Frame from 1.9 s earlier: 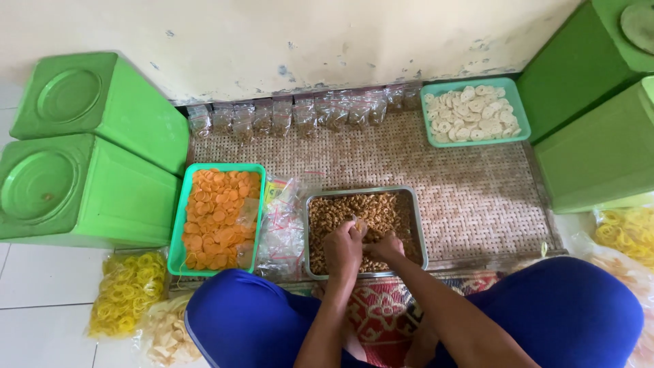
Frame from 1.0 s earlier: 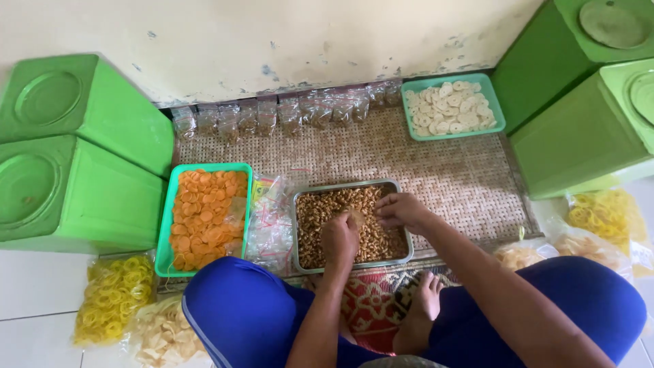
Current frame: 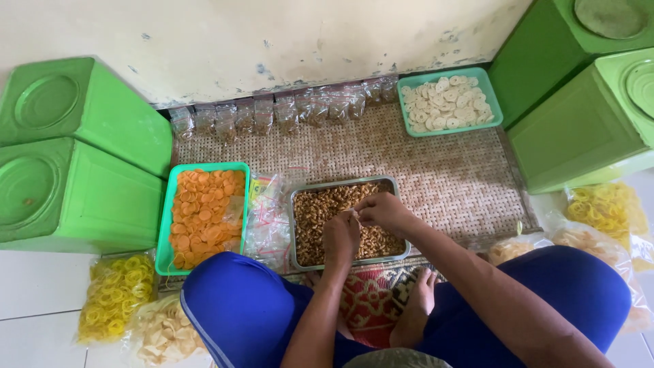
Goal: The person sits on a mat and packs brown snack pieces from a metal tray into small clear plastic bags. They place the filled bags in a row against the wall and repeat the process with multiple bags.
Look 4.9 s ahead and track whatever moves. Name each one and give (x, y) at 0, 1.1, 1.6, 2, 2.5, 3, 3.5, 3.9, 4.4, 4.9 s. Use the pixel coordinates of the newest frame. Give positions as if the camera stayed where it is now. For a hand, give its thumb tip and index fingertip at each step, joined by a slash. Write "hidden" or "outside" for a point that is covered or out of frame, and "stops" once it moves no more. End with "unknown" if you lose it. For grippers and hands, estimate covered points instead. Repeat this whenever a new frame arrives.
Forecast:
left hand: (355, 218)/(357, 218) (352, 219)/(355, 218) (353, 222)/(357, 222) (349, 224)/(354, 221) (345, 221)/(350, 217) (343, 222)/(345, 211) (350, 218)/(355, 213) (352, 218)/(356, 213) (353, 219)/(356, 215) (347, 222)/(351, 215)
right hand: (359, 213)/(357, 210) (355, 222)/(353, 219) (352, 223)/(350, 221) (367, 217)/(370, 214) (359, 240)/(366, 234) (369, 225)/(366, 229) (358, 213)/(356, 205) (356, 219)/(353, 217) (357, 220)/(354, 215) (375, 239)/(380, 236)

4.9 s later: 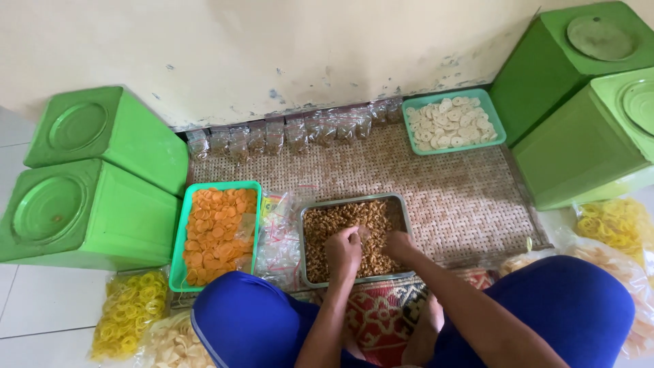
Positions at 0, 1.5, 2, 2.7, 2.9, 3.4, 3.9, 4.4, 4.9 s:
left hand: (356, 237)/(360, 230) (360, 233)/(367, 228) (366, 232)/(369, 228) (353, 230)/(356, 220) (337, 212)/(345, 212) (369, 229)/(367, 227) (374, 228)/(371, 225) (371, 227)/(369, 223) (371, 227)/(367, 222)
right hand: (384, 254)/(389, 252) (371, 225)/(369, 217) (369, 231)/(366, 228) (366, 245)/(352, 216) (364, 227)/(359, 214) (370, 211)/(367, 198) (375, 207)/(374, 205) (374, 207)/(373, 204) (373, 209)/(369, 202)

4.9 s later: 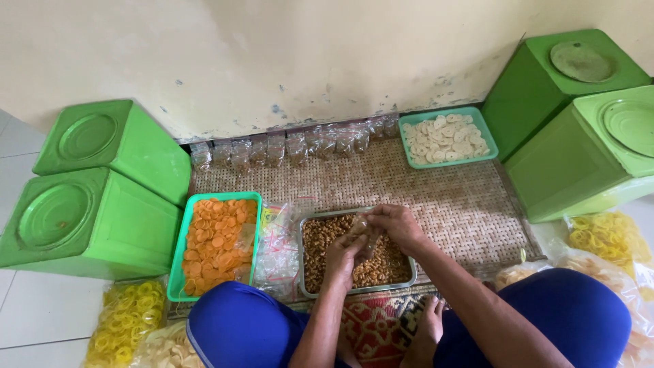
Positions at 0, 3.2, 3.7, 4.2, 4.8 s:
small clear plastic bag of brown snacks: (363, 237) (390, 130) stops
right hand: (369, 219)/(365, 213) (386, 155)/(390, 147) (377, 216)/(377, 202) (383, 252)/(385, 245) (367, 271)/(368, 267)

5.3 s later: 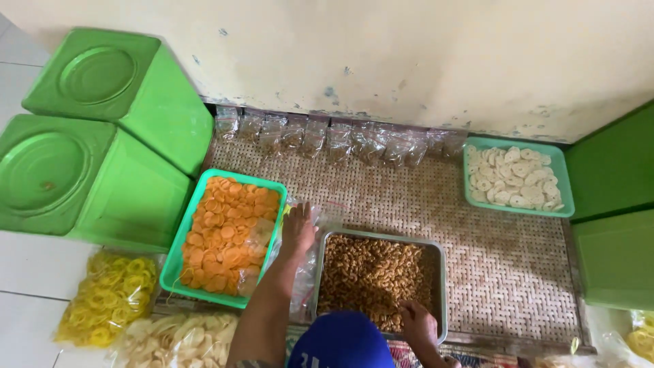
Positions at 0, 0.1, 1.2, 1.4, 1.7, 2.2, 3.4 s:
small clear plastic zip bag: (330, 217) (330, 217) (330, 217) (330, 217) (330, 217) (329, 213) (378, 316)
left hand: (316, 226)/(307, 200) (321, 224)/(312, 197) (305, 223)/(310, 220) (303, 227)/(310, 218) (326, 205)/(322, 211) (327, 205)/(326, 214) (365, 306)/(373, 285)
right hand: (403, 308)/(399, 303) (402, 308)/(398, 303) (397, 305)/(393, 300) (397, 304)/(393, 298) (396, 306)/(394, 300) (396, 305)/(395, 298) (402, 327)/(391, 320)

